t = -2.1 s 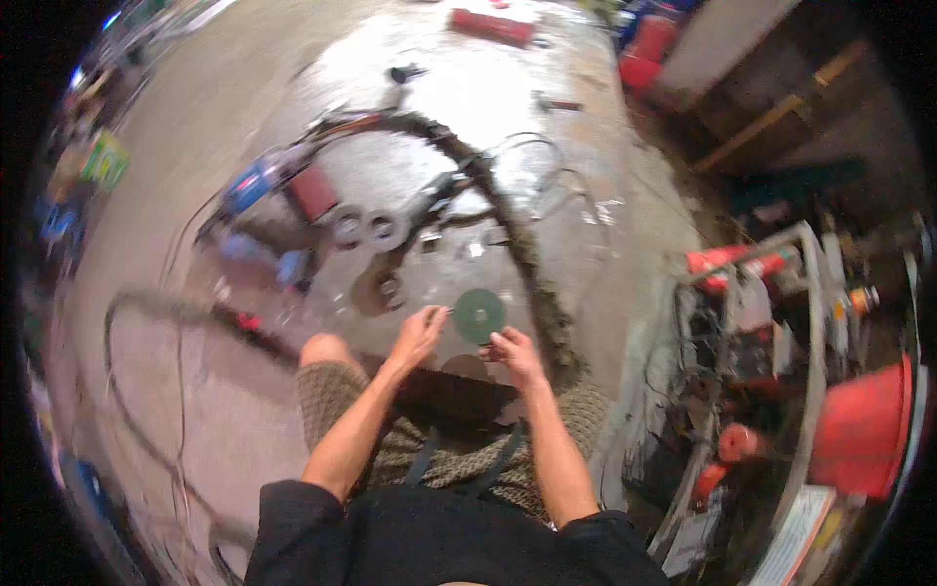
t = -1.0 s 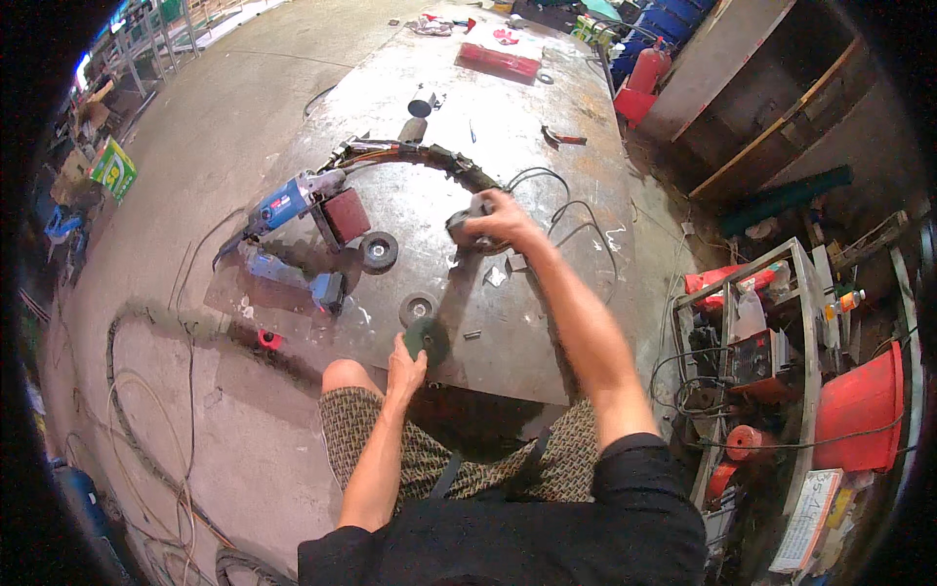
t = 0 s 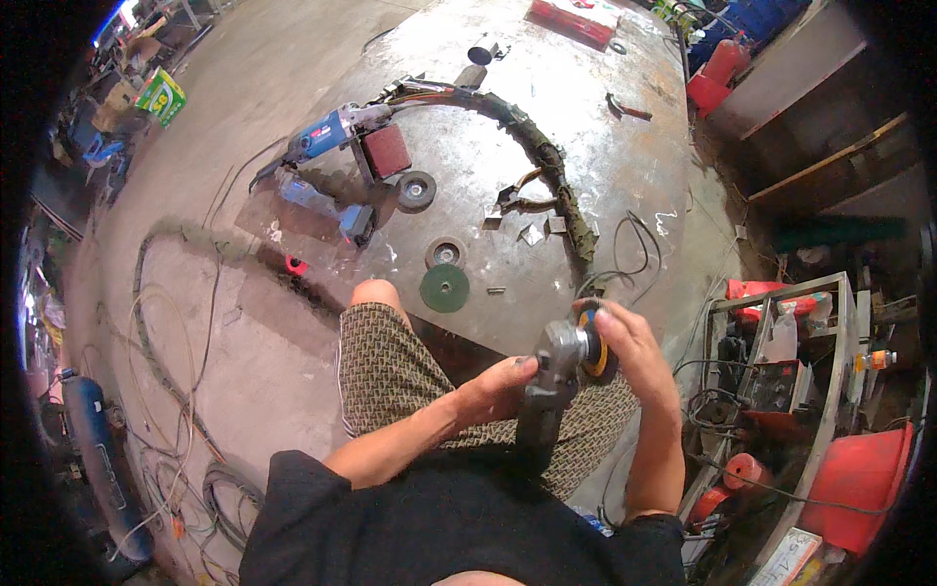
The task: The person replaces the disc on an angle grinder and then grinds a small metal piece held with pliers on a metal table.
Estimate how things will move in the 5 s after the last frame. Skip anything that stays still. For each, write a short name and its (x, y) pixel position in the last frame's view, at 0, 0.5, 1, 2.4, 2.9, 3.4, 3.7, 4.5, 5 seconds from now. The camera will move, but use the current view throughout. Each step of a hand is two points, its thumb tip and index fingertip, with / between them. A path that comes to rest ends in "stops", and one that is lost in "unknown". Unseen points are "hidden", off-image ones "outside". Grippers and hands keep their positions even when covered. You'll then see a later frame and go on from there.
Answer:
dark grey angle grinder: (548, 396) (515, 408) (492, 394) (482, 396) (477, 399) (489, 402) (488, 401) (493, 394) (492, 394)
grey flap disc: (594, 341) (548, 354) (512, 336) (493, 349) (500, 351) (506, 354) (517, 370) (515, 350) (516, 350)
left hand: (531, 356)/(569, 371) (504, 362)/(537, 381) (475, 351)/(510, 362) (458, 357)/(495, 360) (454, 366)/(488, 368) (461, 362)/(494, 367) (466, 354)/(507, 369) (473, 347)/(511, 358) (472, 347)/(510, 360)
right hand: (596, 316)/(579, 314) (565, 345)/(559, 323) (519, 334)/(523, 317) (490, 316)/(482, 317) (482, 332)/(483, 325) (493, 354)/(496, 331) (514, 356)/(512, 339) (525, 338)/(526, 337) (525, 337)/(523, 336)

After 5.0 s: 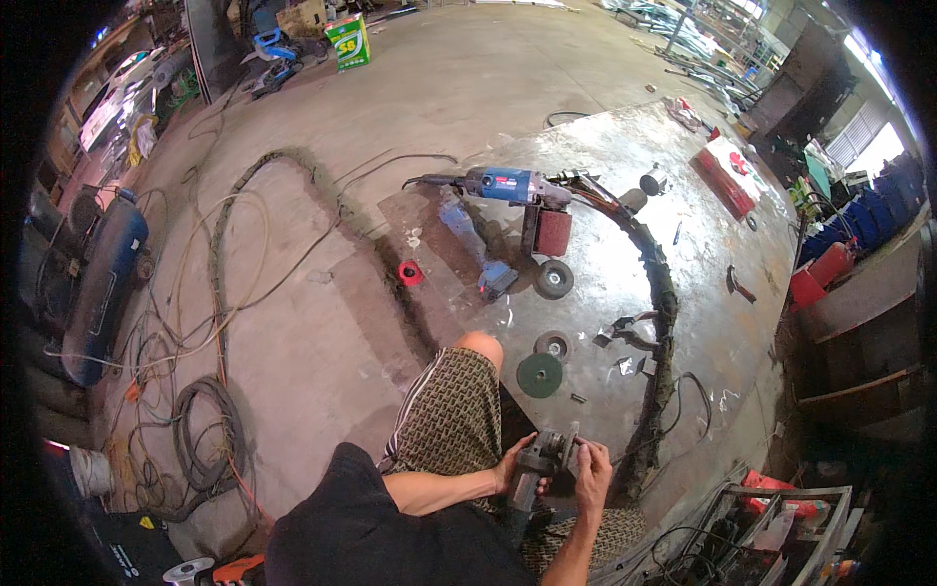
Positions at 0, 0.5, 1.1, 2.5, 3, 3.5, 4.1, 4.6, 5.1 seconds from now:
green cutting disc: (539, 375) (539, 375) (539, 375) (539, 375) (539, 375) (539, 375) (551, 378) (543, 437) (545, 438)
grey flap disc: (572, 453) (572, 452) (563, 447) (617, 432) stops
small metal lock nut: hidden hidden hidden (559, 448) (564, 449) (592, 435) hidden hidden hidden
left hand: (531, 433)/(558, 459) (534, 436)/(559, 463) (523, 431)/(551, 468) (526, 441)/(549, 463) (524, 441)/(548, 465) (524, 441)/(546, 465) (518, 444)/(535, 461) (525, 442)/(546, 463) (526, 440)/(547, 463)
right hand: (585, 446)/(580, 444) (576, 448)/(579, 446) (577, 452)/(572, 447) (569, 447)/(573, 438) (567, 456)/(574, 439) (588, 442)/(593, 431) (566, 384)/(563, 391) (562, 439)/(565, 443) (563, 440)/(567, 444)

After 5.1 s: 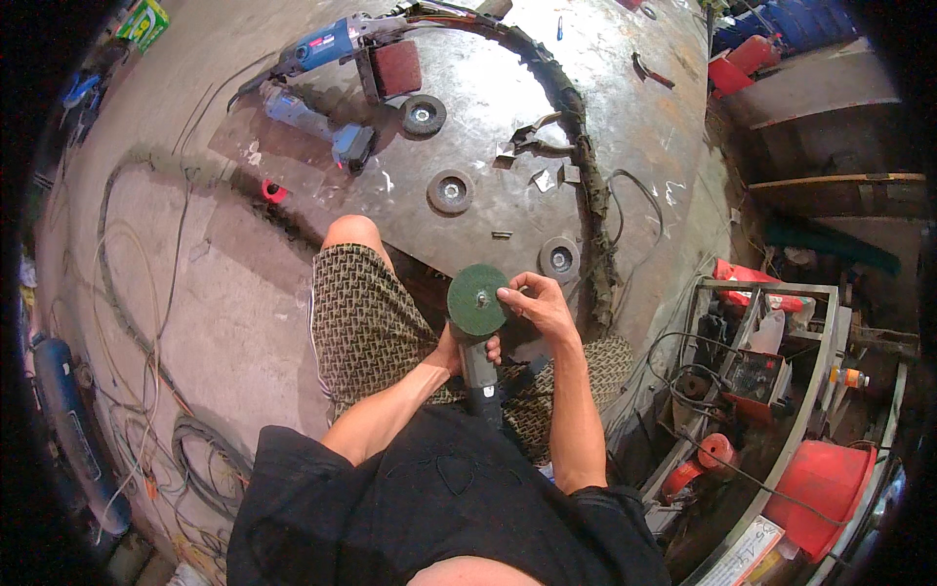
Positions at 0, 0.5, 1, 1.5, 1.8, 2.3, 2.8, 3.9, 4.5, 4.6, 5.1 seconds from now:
green cutting disc: (479, 299) (481, 298) (480, 296) (481, 295) (482, 294) (483, 295) (488, 298) (510, 299) (528, 322) stops
small metal lock nut: hidden hidden (487, 299) (488, 297) (489, 296) (494, 297) (496, 299) (518, 301) hidden hidden hidden
left hand: (465, 304)/(498, 320) (468, 307)/(496, 321) (468, 304)/(495, 321) (471, 304)/(497, 318) (471, 304)/(497, 319) (474, 305)/(500, 317) (474, 303)/(502, 317) (474, 298)/(509, 309) (466, 313)/(505, 322) (464, 315)/(501, 324) (465, 323)/(497, 326)
right hand: (501, 292)/(509, 294) (534, 285)/(535, 266) (495, 309)/(486, 289) (500, 308)/(488, 286) (492, 305)/(491, 284) (497, 302)/(506, 287) (507, 292)/(519, 292) (519, 313)/(525, 290) (529, 326)/(531, 306) (525, 322)/(527, 306) (532, 341)/(529, 279)

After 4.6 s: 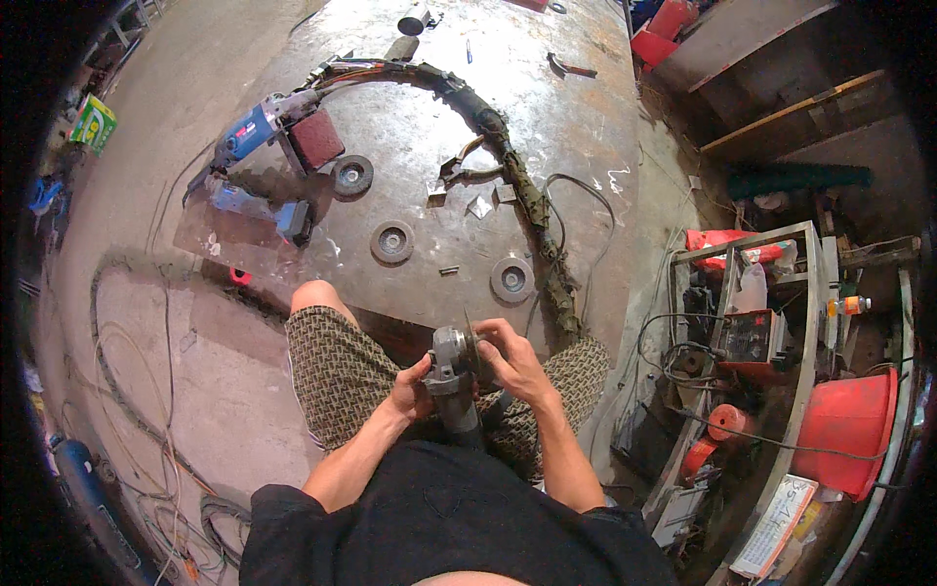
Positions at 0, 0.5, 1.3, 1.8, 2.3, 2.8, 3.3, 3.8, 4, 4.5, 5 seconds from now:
green cutting disc: (473, 344) (468, 343) (461, 327) (513, 318) (568, 308) (828, 480) (729, 388) (749, 457) (735, 446) (693, 377) (679, 371)
dark grey angle grinder: (455, 393) (451, 389) (445, 391) (447, 389) (526, 349) (722, 419) (639, 410) (657, 448) (649, 455) (625, 420) (627, 421)
small metal lock nut: hidden hidden hidden hidden hidden (829, 487) (735, 390) (754, 460) (739, 449) (694, 376) (680, 370)
left hand: (423, 352)/(463, 352) (422, 359)/(459, 355) (405, 353)/(434, 349) (411, 350)/(441, 351) (510, 268)/(546, 286) (577, 380)/(580, 373) (525, 361)/(510, 353) (601, 417)/(606, 412) (584, 422)/(588, 413) (580, 449)/(604, 417) (586, 450)/(603, 424)
right hand: (478, 346)/(479, 330) (481, 363)/(471, 305) (473, 339)/(462, 311) (481, 328)/(470, 304) (530, 399)/(495, 357) (755, 425)/(762, 384) (678, 392)/(675, 372) (698, 444)/(703, 414) (682, 444)/(690, 424) (651, 392)/(652, 389) (648, 391)/(650, 394)

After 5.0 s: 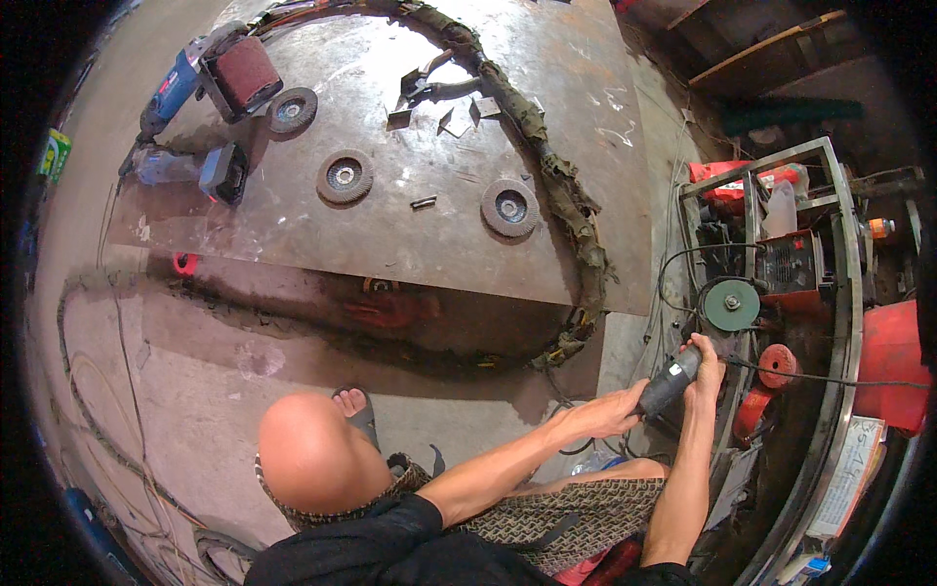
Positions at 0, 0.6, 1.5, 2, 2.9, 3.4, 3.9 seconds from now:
green cutting disc: (731, 305) (740, 302) (710, 285) (669, 295) (596, 304) (580, 302) (574, 303)
dark grey angle grinder: (678, 375) (677, 370) (671, 364) (662, 374) (637, 356) (630, 341) (625, 338)
small metal lock nut: (731, 303) (740, 300) (709, 282) (665, 296) (591, 304) hidden hidden
small metal pin: (423, 202) (423, 202) (418, 197) (542, 305) (546, 304) (551, 295) (551, 293)
left hand: (635, 419)/(650, 383) (634, 416)/(652, 375) (410, 200)/(408, 190) (537, 308)/(535, 303) (545, 298)/(545, 301) stops
right hand: (696, 335)/(698, 338) (701, 328)/(701, 331) (678, 329)/(685, 326) (654, 348)/(664, 339) (613, 350)/(628, 329) (607, 346)/(621, 319) (606, 345)/(622, 319)

